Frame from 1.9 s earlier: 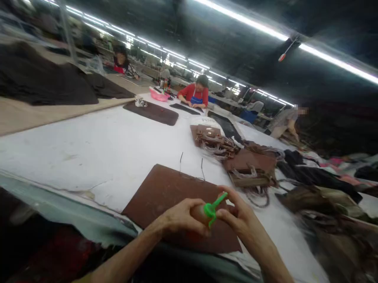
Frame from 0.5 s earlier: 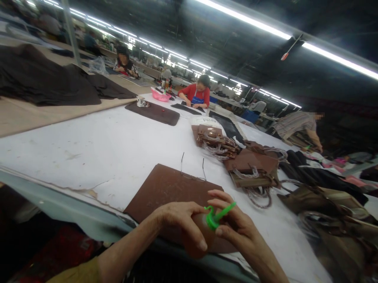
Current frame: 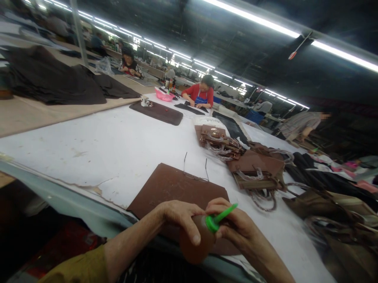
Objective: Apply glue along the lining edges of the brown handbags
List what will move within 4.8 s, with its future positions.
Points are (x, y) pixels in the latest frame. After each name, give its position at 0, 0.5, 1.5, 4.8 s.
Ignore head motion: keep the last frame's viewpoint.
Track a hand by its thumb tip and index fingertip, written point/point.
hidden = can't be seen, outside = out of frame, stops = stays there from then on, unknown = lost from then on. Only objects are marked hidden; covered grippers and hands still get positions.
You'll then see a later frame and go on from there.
amber glue bottle with green nozzle: (198, 238) (198, 232) (226, 230) (260, 226)
left hand: (198, 253)/(214, 240) (207, 251)/(213, 233) (203, 219)/(202, 209) unknown
right hand: (216, 227)/(205, 214) (214, 227)/(209, 218) (244, 224)/(243, 222) unknown

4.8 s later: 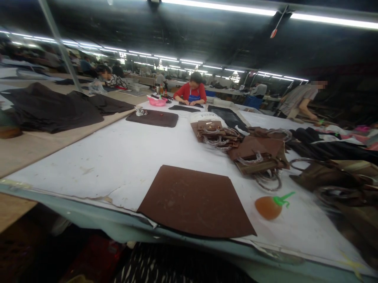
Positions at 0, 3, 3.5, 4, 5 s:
amber glue bottle with green nozzle: (269, 208) (269, 208) (271, 212) (273, 218) (286, 215)
brown handbag with beige lining: (209, 130) (212, 123) (227, 150) (225, 147) (204, 202)

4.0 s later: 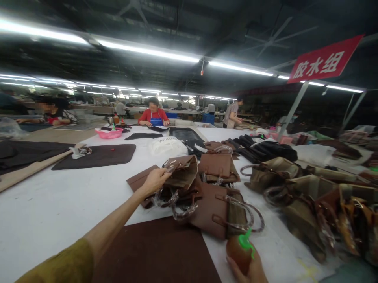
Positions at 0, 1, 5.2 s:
amber glue bottle with green nozzle: (240, 252) (232, 282) (239, 253)
brown handbag with beige lining: (174, 182) outside outside
left hand: (171, 176)/(168, 182) outside (115, 248)/(119, 240)
right hand: (235, 255)/(245, 243) outside/(215, 279) (241, 279)/(252, 253)

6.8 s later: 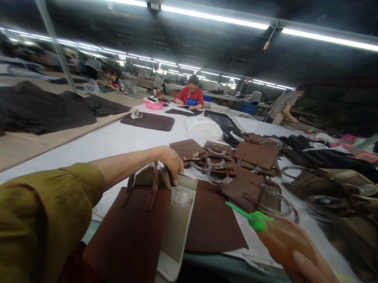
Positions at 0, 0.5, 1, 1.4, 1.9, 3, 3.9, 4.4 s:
amber glue bottle with green nozzle: hidden (241, 212) (235, 208) (237, 203) (232, 199) (227, 206) (226, 202) (227, 209)

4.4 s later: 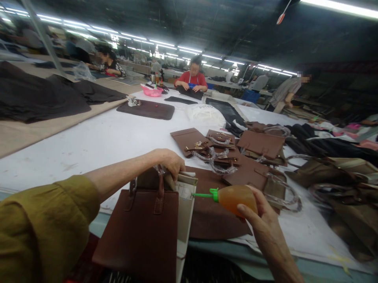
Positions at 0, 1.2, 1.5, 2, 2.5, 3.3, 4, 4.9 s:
amber glue bottle with green nozzle: (236, 200) (235, 220) (234, 234) (237, 248) (239, 207) (213, 190) (214, 193) (215, 202)
brown handbag with beige lining: (149, 221) (150, 225) (151, 227) (152, 230) (154, 212) (157, 187) (154, 201) (148, 218)
right hand: (237, 201)/(241, 187) (237, 222)/(240, 204) (236, 238)/(240, 216) (245, 244)/(239, 226) (245, 204)/(239, 199) (216, 189)/(220, 182) (216, 191)/(218, 185) (217, 199)/(217, 193)

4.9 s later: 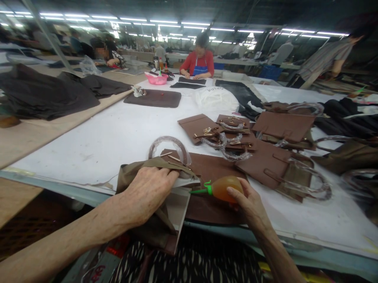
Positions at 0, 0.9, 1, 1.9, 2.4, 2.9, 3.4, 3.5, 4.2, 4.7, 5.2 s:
amber glue bottle with green nozzle: (226, 189) (226, 196) (227, 198) (227, 200) (226, 215) (231, 224) (230, 234) (230, 238) (231, 238) (230, 247) (239, 267)
right hand: (228, 186)/(229, 180) (228, 191)/(229, 187) (229, 193)/(229, 188) (229, 196)/(230, 191) (230, 212)/(228, 201) (233, 221)/(231, 207) (236, 230)/(231, 215) (236, 233)/(230, 218) (239, 231)/(229, 228) (238, 238)/(227, 235) (243, 268)/(246, 238)

